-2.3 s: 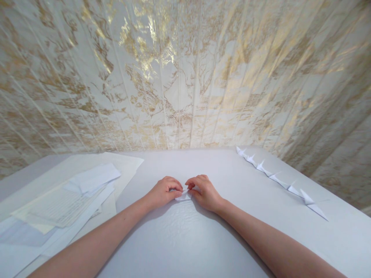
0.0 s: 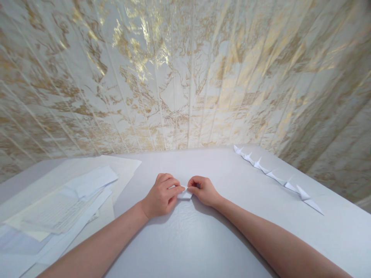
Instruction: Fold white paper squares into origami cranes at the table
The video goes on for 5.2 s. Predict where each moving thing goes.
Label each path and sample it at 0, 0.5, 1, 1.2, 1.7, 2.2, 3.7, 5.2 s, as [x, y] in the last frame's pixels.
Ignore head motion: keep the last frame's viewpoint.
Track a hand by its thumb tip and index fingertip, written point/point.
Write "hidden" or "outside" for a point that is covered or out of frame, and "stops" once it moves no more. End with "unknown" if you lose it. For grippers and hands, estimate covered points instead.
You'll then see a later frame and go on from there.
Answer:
left hand: [177, 192]/[186, 191] [177, 186]/[183, 183] [177, 187]/[177, 185] [178, 188]/[181, 189] [178, 186]/[180, 189] [178, 187]/[179, 191] [181, 191]/[182, 189] [180, 192]/[180, 192]
right hand: [190, 189]/[189, 191] [188, 188]/[188, 191] [188, 187]/[188, 191] [189, 186]/[189, 190] [188, 185]/[188, 188] [185, 190]/[183, 185] [184, 192]/[182, 197] [185, 191]/[184, 194]

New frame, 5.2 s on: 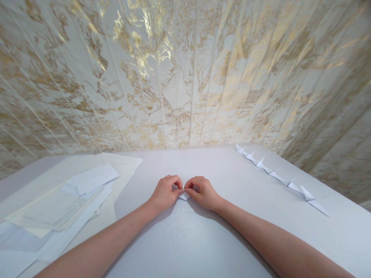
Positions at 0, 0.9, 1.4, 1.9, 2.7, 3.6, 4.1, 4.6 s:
white folded origami paper: [184, 195] [182, 190] [183, 190] [183, 190] [184, 188] [183, 183] [181, 182] [181, 185]
left hand: [181, 190]/[182, 191] [176, 189]/[178, 189] [179, 189]/[178, 190] [181, 191]/[182, 192] [177, 191]/[183, 191] [181, 183]/[179, 188] [183, 183]/[182, 185] [183, 185]/[177, 185]
right hand: [186, 190]/[186, 193] [195, 195]/[185, 200] [189, 192]/[188, 186] [187, 191]/[187, 189] [186, 194]/[183, 179] [183, 192]/[186, 179] [187, 186]/[186, 184] [186, 186]/[186, 185]

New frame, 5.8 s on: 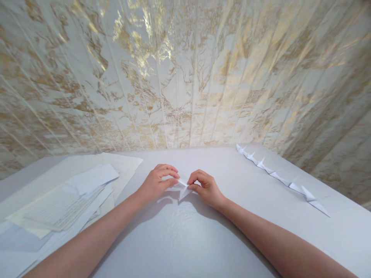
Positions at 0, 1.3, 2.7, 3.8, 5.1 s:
left hand: [178, 181]/[180, 180] [177, 181]/[181, 182] [181, 187]/[184, 188] [183, 186]/[184, 188] [178, 183]/[174, 179]
right hand: [188, 185]/[189, 187] [187, 186]/[188, 188] [190, 183]/[191, 187] [188, 185]/[188, 190] [195, 182]/[192, 189]

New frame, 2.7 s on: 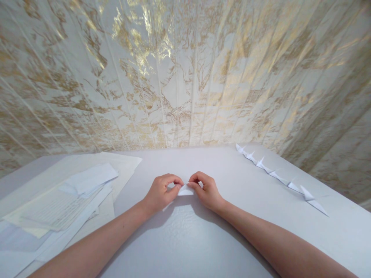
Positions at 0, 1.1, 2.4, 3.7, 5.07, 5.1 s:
white folded origami paper: [184, 190] [185, 187] [187, 181] [182, 182] [186, 190] [186, 190]
left hand: [181, 186]/[184, 188] [183, 185]/[183, 188] [178, 183]/[173, 178] [181, 184]/[181, 181] [186, 197]/[177, 198] [186, 198]/[177, 199]
right hand: [189, 182]/[190, 186] [188, 185]/[188, 189] [195, 181]/[191, 188] [188, 184]/[189, 186] [181, 193]/[188, 191] [181, 193]/[188, 191]

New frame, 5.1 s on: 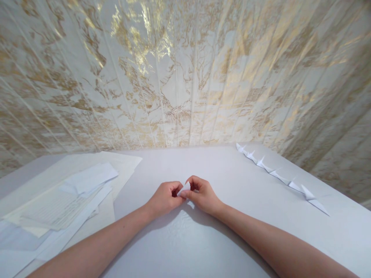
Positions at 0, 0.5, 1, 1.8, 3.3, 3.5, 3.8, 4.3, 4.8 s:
white folded origami paper: [185, 190] [186, 191] [185, 188] [182, 194] [181, 197] stops
left hand: [186, 198]/[177, 198] [188, 197]/[180, 201] [184, 195]/[182, 194] [179, 194]/[181, 191] [176, 192]/[178, 195] [174, 192]/[178, 196] [173, 193]/[176, 195] [175, 190]/[175, 196] [178, 190]/[174, 196]
right hand: [180, 193]/[187, 190] [187, 186]/[190, 194] [186, 188]/[188, 192] [187, 197]/[183, 200] [183, 196]/[186, 197] [184, 194]/[185, 195] [184, 192]/[184, 194] stops

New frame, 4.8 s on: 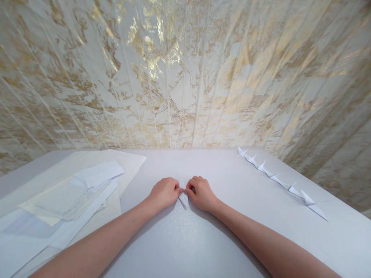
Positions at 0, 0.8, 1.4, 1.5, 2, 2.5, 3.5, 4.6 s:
left hand: [181, 189]/[177, 195] [179, 194]/[179, 198] [179, 190]/[179, 197] [178, 188]/[179, 194] [177, 193]/[177, 197] [180, 190]/[177, 197] [179, 195]/[178, 194] [186, 190]/[183, 184]

